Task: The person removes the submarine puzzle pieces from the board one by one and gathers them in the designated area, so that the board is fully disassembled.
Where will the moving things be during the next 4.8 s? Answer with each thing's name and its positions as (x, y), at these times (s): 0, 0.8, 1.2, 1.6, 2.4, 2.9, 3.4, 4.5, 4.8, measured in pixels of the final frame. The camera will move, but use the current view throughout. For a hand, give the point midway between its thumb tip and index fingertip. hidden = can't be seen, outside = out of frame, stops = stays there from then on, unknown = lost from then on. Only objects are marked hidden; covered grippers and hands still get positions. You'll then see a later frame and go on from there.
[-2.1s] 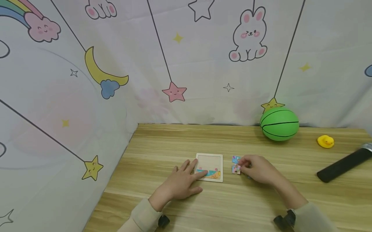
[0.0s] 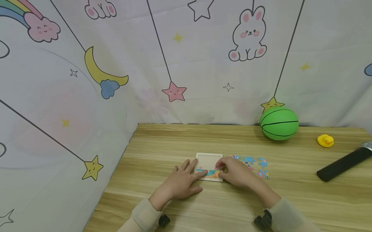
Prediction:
orange and blue corner puzzle piece: (216, 173) (224, 173) (239, 175) (259, 182) (267, 186) hidden hidden (268, 186) (268, 186)
right hand: (214, 170) (221, 166) (237, 168) (255, 175) (263, 180) (250, 176) (222, 172) (202, 174) (202, 174)

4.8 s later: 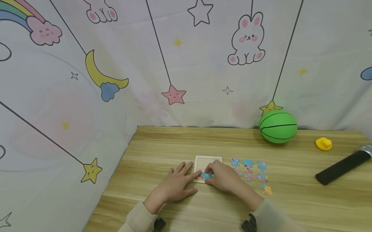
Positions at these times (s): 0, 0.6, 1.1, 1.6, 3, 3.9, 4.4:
mostly blue edge puzzle piece: (207, 176) (206, 175) (215, 176) (235, 179) (250, 187) stops
right hand: (202, 177) (203, 174) (212, 172) (230, 174) (237, 178) (205, 173) (198, 172)

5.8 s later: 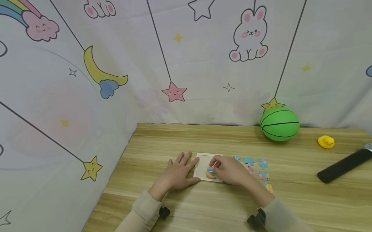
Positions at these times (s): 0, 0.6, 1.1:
blue and orange striped puzzle piece: (211, 173) (228, 177) (236, 182)
right hand: (209, 167) (225, 171) (232, 174)

